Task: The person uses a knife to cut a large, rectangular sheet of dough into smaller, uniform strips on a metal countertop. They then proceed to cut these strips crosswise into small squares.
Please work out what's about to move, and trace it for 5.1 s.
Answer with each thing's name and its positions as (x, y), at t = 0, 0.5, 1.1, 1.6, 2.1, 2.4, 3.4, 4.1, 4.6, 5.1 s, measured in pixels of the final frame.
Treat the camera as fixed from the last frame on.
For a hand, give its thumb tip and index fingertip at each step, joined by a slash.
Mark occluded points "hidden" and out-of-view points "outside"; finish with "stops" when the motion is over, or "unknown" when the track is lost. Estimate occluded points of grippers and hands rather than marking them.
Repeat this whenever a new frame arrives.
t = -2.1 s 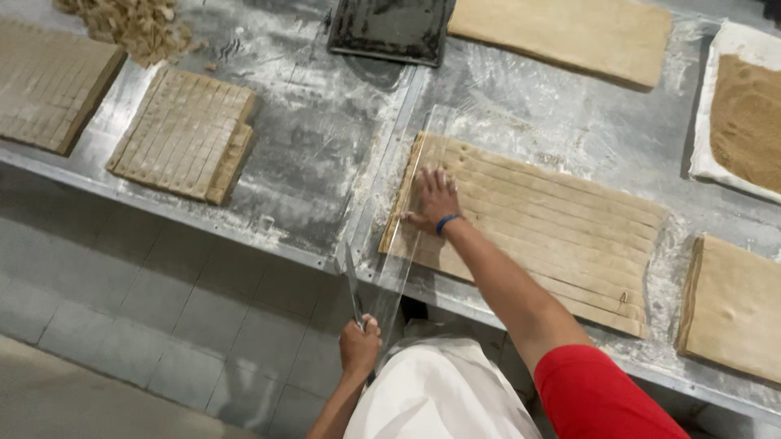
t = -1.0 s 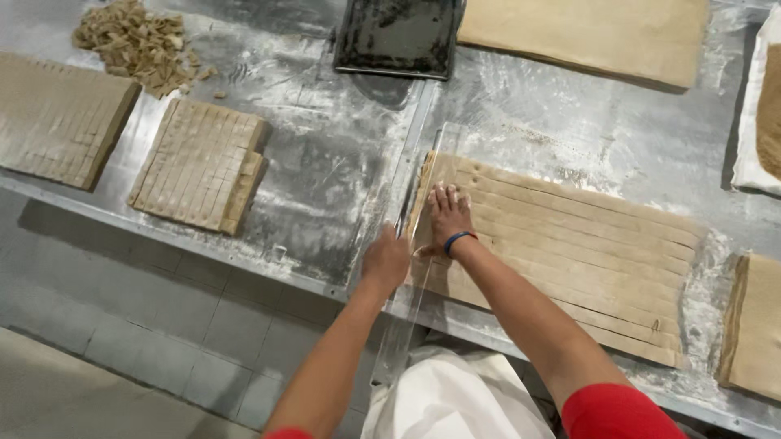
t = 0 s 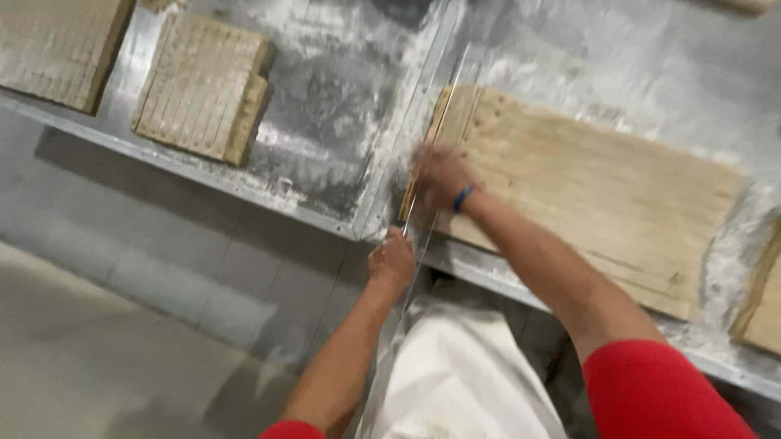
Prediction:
metal knife: (405, 219) (392, 266) (416, 181) (387, 236) (398, 268) (400, 261) (413, 183) (469, 78) (420, 231) (398, 284)
long clear plastic ruler: (437, 185) (441, 175) (436, 192) (445, 194) (448, 205) (444, 203) (449, 191) (465, 176) (453, 197) (453, 197)
left hand: (409, 234)/(396, 235) (388, 295)/(377, 295) (412, 211)/(399, 208) (400, 250)/(393, 252) (404, 308)/(408, 301) (406, 306)/(407, 299) (417, 200)/(410, 196) (478, 121)/(460, 110) (419, 252)/(410, 246) (395, 315)/(386, 306)
right hand: (422, 191)/(432, 173) (423, 211)/(408, 186) (425, 214)/(441, 154) (436, 212)/(454, 152) (439, 199)/(448, 157) (436, 197)/(450, 146) (439, 212)/(460, 138) (449, 203)/(467, 136) (440, 230)/(435, 195) (435, 225)/(423, 202)

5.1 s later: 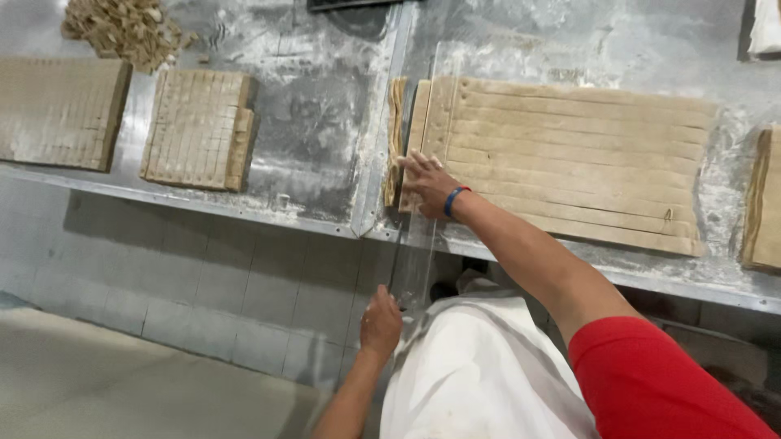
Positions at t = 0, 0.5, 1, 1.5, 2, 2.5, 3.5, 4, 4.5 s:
metal knife: (394, 266) (398, 255) (386, 239) (421, 105) (436, 66) (422, 200) (412, 252) (413, 245) (440, 89)
long clear plastic ruler: (431, 177) (435, 184) (434, 176) (434, 178) (443, 160) (441, 164) (451, 189) (452, 174) (454, 171)
left hand: (396, 294)/(388, 289) (414, 294)/(413, 293) (397, 256)/(393, 267) (421, 142)/(412, 139) (441, 108)/(433, 107) (428, 227)/(416, 224) (430, 289)/(428, 290) (428, 279)/(424, 280) (441, 124)/(430, 125)
right hand: (420, 206)/(404, 187) (426, 172)/(425, 143) (429, 186)/(439, 123) (431, 198)/(437, 126) (439, 182)/(444, 119) (428, 193)/(412, 164) (445, 178)/(439, 142) (447, 177)/(445, 127) (452, 187)/(454, 117)

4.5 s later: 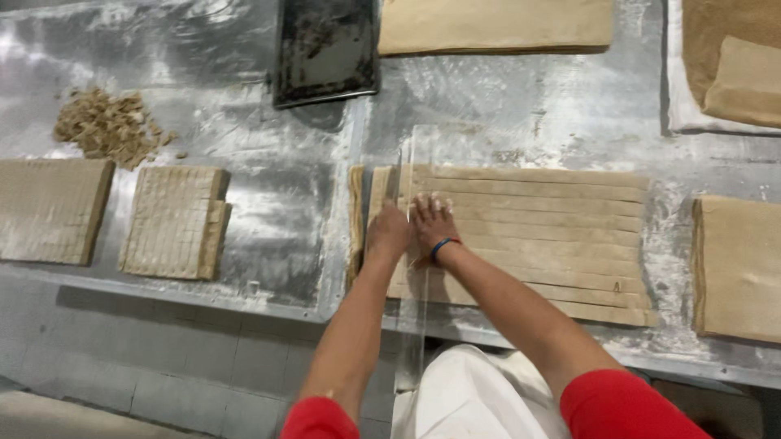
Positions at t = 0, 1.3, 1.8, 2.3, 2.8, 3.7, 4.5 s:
metal knife: (398, 180) (400, 337) (395, 335) (399, 272) (381, 320) (404, 178) (404, 253)
long clear plastic ruler: (417, 254) (429, 245) (425, 275) (428, 252) (421, 254) (417, 241) (422, 226)
left hand: (401, 212)/(392, 211) (400, 370)/(395, 365) (414, 372)/(411, 372) (409, 307)/(406, 317) (393, 354)/(392, 358) (415, 203)/(403, 204) (403, 284)/(396, 279)
right hand: (417, 269)/(414, 203) (417, 284)/(404, 273) (416, 274)/(412, 241) (422, 266)/(413, 229) (418, 270)/(407, 228) (411, 270)/(413, 213) (416, 247)/(416, 202)

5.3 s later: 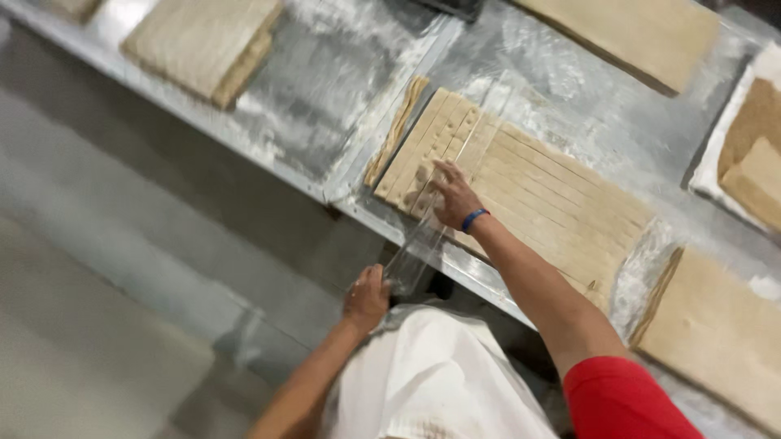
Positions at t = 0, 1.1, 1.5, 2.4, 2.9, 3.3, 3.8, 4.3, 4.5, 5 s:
metal knife: (398, 252) (414, 213) (477, 149) (481, 169) (436, 219) (412, 258) (412, 265) (414, 262) (417, 234) (500, 136)
long clear plastic ruler: (454, 183) (464, 195) (472, 202) (501, 170) (478, 189) (473, 190) (477, 213) (480, 205) stops
left hand: (389, 282)/(382, 275) (411, 240)/(397, 250) (469, 174)/(458, 170) (466, 189)/(457, 182) (425, 243)/(421, 239) (402, 290)/(394, 285) (416, 305)/(412, 302) (417, 300)/(409, 300) (417, 265)/(407, 272) (493, 166)/(478, 162)
right hand: (435, 207)/(427, 189) (452, 214)/(481, 159) (455, 226)/(485, 168) (477, 195)/(510, 146) (439, 232)/(430, 219) (445, 216)/(443, 190) (471, 212)/(479, 181) (467, 214)/(494, 170) (465, 228)/(496, 168) (466, 227)/(495, 166)

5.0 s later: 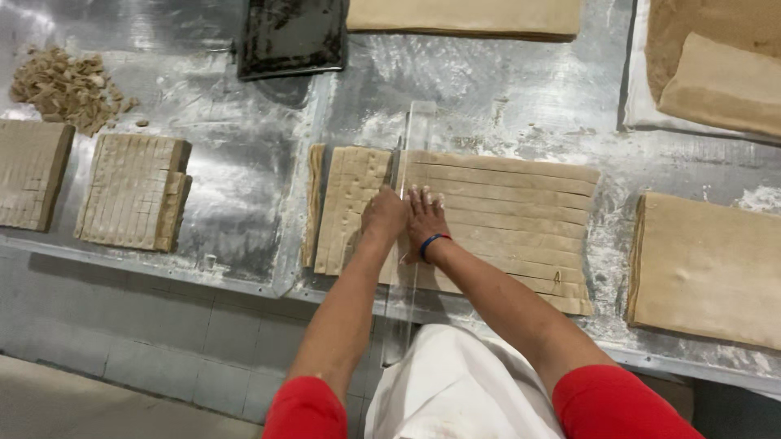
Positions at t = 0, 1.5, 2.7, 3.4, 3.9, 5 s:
metal knife: (395, 167) (382, 327) (381, 265) (414, 134) (406, 259) (387, 327)
long clear plastic ruler: (409, 232) (414, 233) (420, 234) (423, 222) (429, 226) (426, 252)
left hand: (402, 199)/(390, 199) (383, 364)/(377, 357) (386, 284)/(381, 288) (420, 175)/(411, 171) (407, 286)/(399, 286) (405, 365)/(404, 364)
right hand: (405, 265)/(408, 195) (404, 269)/(387, 253) (417, 265)/(419, 198) (417, 255)/(420, 194) (423, 254)/(426, 197) (415, 251)/(414, 221)

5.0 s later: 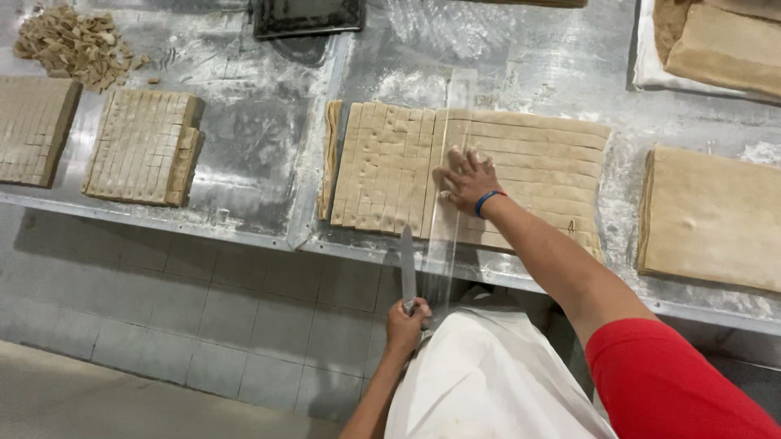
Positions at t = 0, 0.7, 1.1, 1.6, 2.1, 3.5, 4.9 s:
metal knife: (408, 270) (411, 199) (439, 111) (449, 111) (432, 233) (416, 273) (460, 155)
long clear plastic ruler: (449, 195) (454, 189) (451, 184) (459, 164) (457, 184) (463, 194) (474, 168)
left hand: (425, 306)/(424, 305) (416, 232)/(408, 240) (441, 142)/(430, 140) (449, 145)/(438, 143) (432, 253)/(421, 248) (435, 306)/(431, 307) (460, 187)/(450, 187)
right hand: (439, 194)/(437, 167) (449, 214)/(453, 148) (445, 214)/(452, 148) (451, 197)/(456, 139) (448, 220)/(426, 196) (455, 211)/(455, 163) (466, 194)/(472, 135)

